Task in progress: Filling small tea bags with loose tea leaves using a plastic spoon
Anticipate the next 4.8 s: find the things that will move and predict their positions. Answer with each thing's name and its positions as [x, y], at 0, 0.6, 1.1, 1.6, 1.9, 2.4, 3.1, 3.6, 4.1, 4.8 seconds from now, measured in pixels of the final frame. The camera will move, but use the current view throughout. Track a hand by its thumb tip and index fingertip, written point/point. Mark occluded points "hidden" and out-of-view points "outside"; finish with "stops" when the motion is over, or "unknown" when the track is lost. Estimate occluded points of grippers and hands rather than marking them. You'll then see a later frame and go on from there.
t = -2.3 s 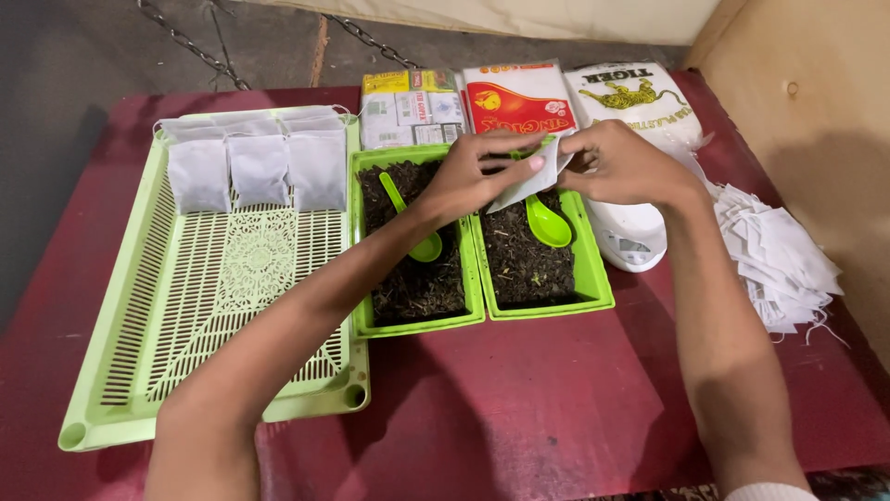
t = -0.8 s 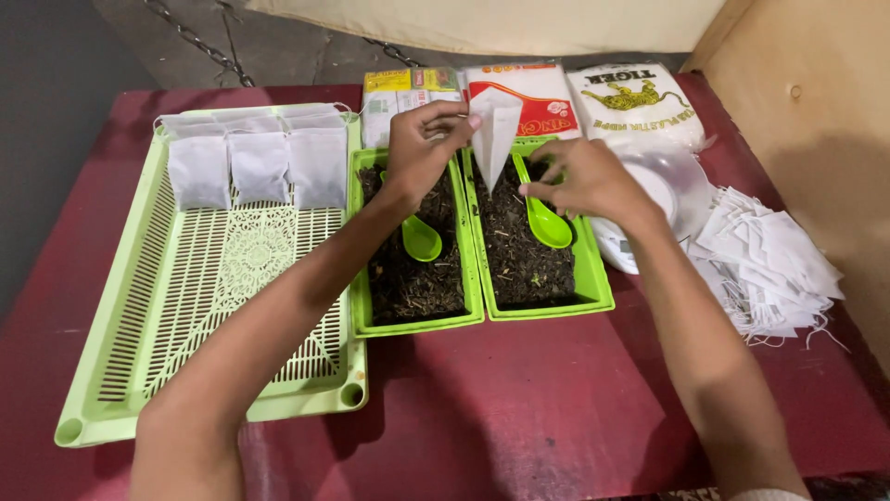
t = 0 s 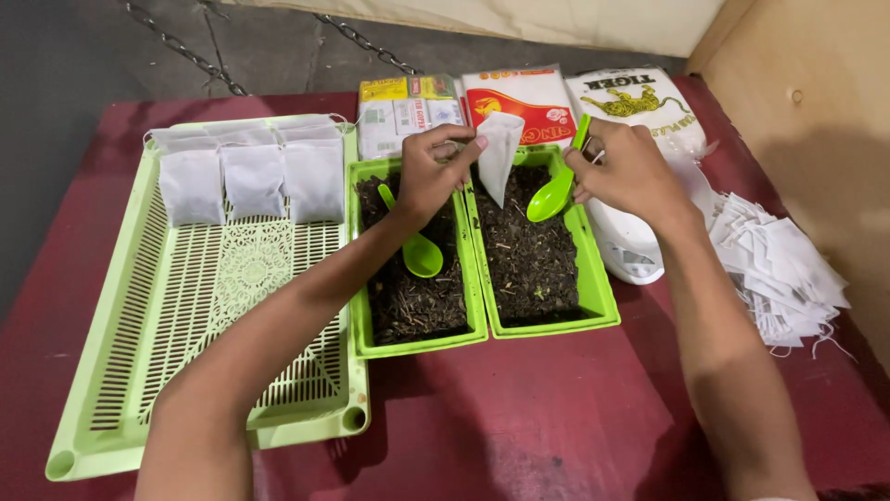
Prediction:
white tea bag: [498, 153] [498, 166] [498, 170] [500, 170] [499, 171] [501, 173] [502, 174] [510, 187] [512, 203] [516, 183]
green plastic spoon: [560, 181] [546, 207] [564, 190] [557, 187] [555, 198] [542, 202] [595, 152] [598, 132] [562, 153] [541, 158]
left hand: [482, 142]/[478, 140] [485, 149]/[482, 144] [487, 154]/[485, 146] [489, 154]/[487, 148] [488, 154]/[486, 148] [488, 155]/[487, 149] [490, 160]/[486, 153] [501, 174]/[501, 167] [513, 183]/[512, 169] [511, 164]/[509, 154]
right hand: [567, 161]/[571, 164] [541, 186]/[551, 191] [574, 178]/[572, 175] [564, 174]/[564, 172] [561, 186]/[561, 189] [543, 189]/[547, 185] [611, 139]/[600, 130] [619, 115]/[609, 115] [572, 149]/[566, 144] [553, 164]/[541, 163]

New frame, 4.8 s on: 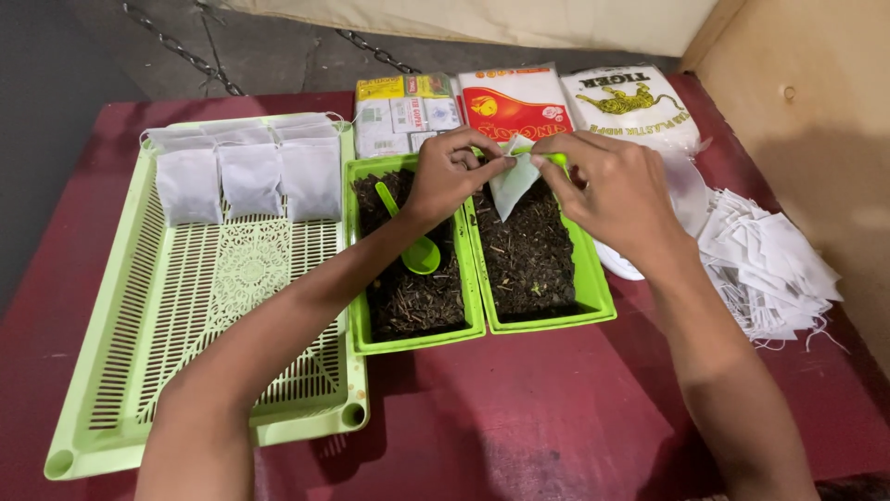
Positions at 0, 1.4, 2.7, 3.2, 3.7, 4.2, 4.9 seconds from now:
white tea bag: [512, 180] [470, 132] [501, 159] [509, 172] [507, 175] [508, 169] [487, 143]
green plastic spoon: [535, 153] [519, 166] [592, 124] [586, 119] [570, 125] [561, 121] [522, 197]
left hand: [507, 161]/[505, 151] [449, 119]/[454, 117] [492, 145]/[484, 140] [503, 154]/[502, 147] [503, 153]/[503, 143] [498, 153]/[498, 145] [471, 127]/[472, 124]
right hand: [548, 160]/[537, 159] [525, 180]/[511, 169] [607, 113]/[603, 112] [598, 112]/[602, 113] [579, 129]/[590, 115] [577, 144]/[575, 121] [530, 187]/[538, 187]

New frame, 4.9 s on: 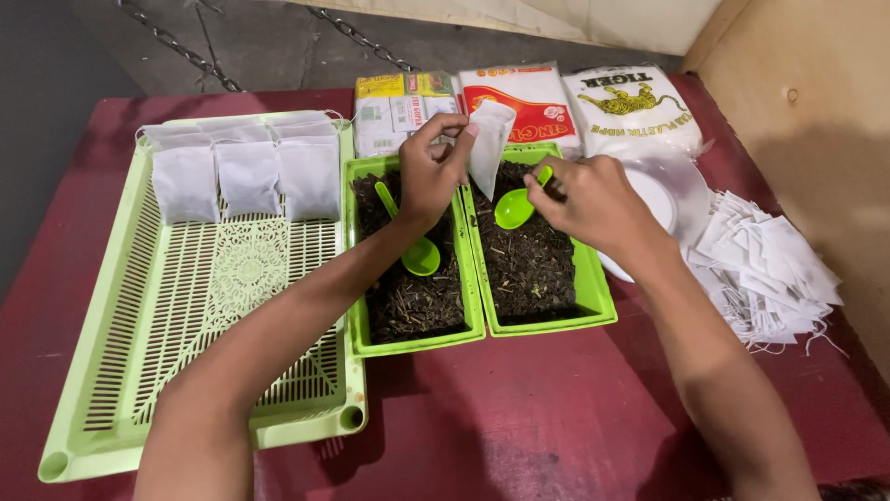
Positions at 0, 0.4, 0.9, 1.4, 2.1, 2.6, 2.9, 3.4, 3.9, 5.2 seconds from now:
green plastic spoon: [523, 199] [513, 196] [510, 193] [511, 188] [523, 187] [521, 200] [525, 203] [525, 208] [528, 204] [597, 138]
left hand: [473, 128]/[473, 125] [471, 128]/[472, 124] [456, 120]/[459, 120] [459, 123]/[462, 121] [462, 125]/[465, 124] [467, 129]/[469, 127] [468, 128]/[469, 127] [469, 129]/[470, 127] [469, 130]/[470, 129] [484, 130]/[484, 131]
right hand: [531, 189]/[540, 189] [522, 195]/[516, 186] [522, 205]/[507, 192] [528, 195]/[510, 179] [531, 186]/[522, 175] [530, 196]/[522, 187] [541, 199]/[535, 193] [542, 203]/[536, 198] [538, 194]/[536, 195] [616, 107]/[610, 110]

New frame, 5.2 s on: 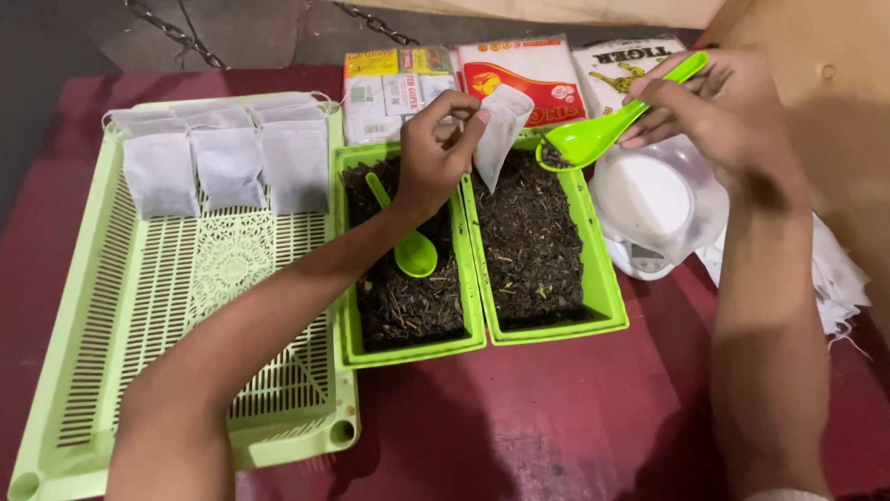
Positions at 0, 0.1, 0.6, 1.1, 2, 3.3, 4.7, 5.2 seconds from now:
white tea bag: [499, 132] [499, 133] [514, 151] [514, 161] [517, 162] [508, 146] [513, 162] [516, 163]
green plastic spoon: [612, 125] [617, 113] [627, 84] [613, 88] [578, 96] [587, 251] [579, 156] [606, 124]
left hand: [485, 116]/[485, 117] [485, 120]/[483, 119] [501, 136]/[495, 135] [505, 141]/[505, 135] [505, 141]/[504, 134] [491, 127]/[490, 122] [504, 142]/[504, 134] [506, 143]/[502, 140]
right hand: [635, 89]/[628, 93] [638, 73]/[632, 83] [649, 42]/[652, 55] [631, 50]/[634, 69] [593, 81]/[603, 79] [566, 222]/[568, 213] [592, 126]/[588, 131] [621, 86]/[620, 94]

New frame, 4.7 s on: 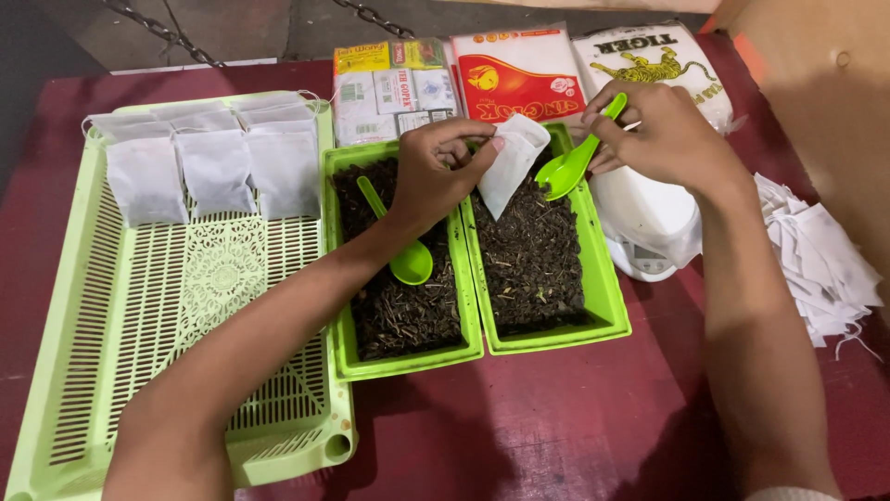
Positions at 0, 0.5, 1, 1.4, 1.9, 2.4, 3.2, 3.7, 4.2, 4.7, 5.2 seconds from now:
green plastic spoon: [578, 156] [607, 122] [627, 88] [603, 90] [602, 80] [597, 86] [551, 143] [559, 148] [561, 147] [583, 128] [630, 93]
left hand: [499, 143]/[499, 133] [501, 144]/[497, 140] [498, 142]/[499, 132] [501, 145]/[500, 135] [499, 144]/[499, 132] [497, 141]/[497, 131] [485, 127]/[483, 121] [488, 131]/[489, 125] [488, 131]/[489, 127] [490, 132]/[489, 128] [498, 139]/[496, 130]
right hand: [592, 124]/[588, 129] [623, 81]/[621, 89] [662, 34]/[660, 46] [629, 57]/[633, 54] [631, 59]/[632, 54] [617, 66]/[618, 60] [554, 132]/[541, 130] [560, 129]/[556, 119] [567, 120]/[567, 119] [599, 94]/[592, 98] [663, 48]/[649, 49]

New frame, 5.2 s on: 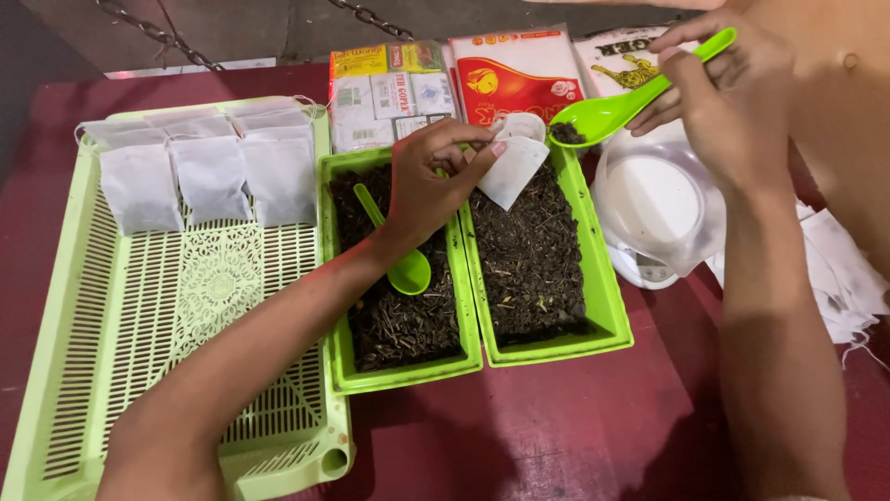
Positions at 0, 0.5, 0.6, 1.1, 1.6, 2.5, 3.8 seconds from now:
white tea bag: [512, 163] [516, 176] [515, 176] [513, 173] [501, 137] [499, 171] [547, 160]
green plastic spoon: [633, 102] [623, 100] [610, 101] [582, 106] [572, 139] [547, 141] [547, 141]
left hand: [497, 148]/[495, 139] [505, 156]/[507, 150] [506, 156]/[508, 149] [500, 151]/[501, 135] [474, 125]/[481, 118] [489, 137]/[505, 128] [511, 175]/[513, 163]
right hand: [666, 55]/[651, 56] [652, 52]/[644, 57] [640, 58]/[636, 66] [605, 88]/[604, 77] [579, 113]/[579, 93] [527, 191]/[526, 177] [537, 185]/[514, 152]

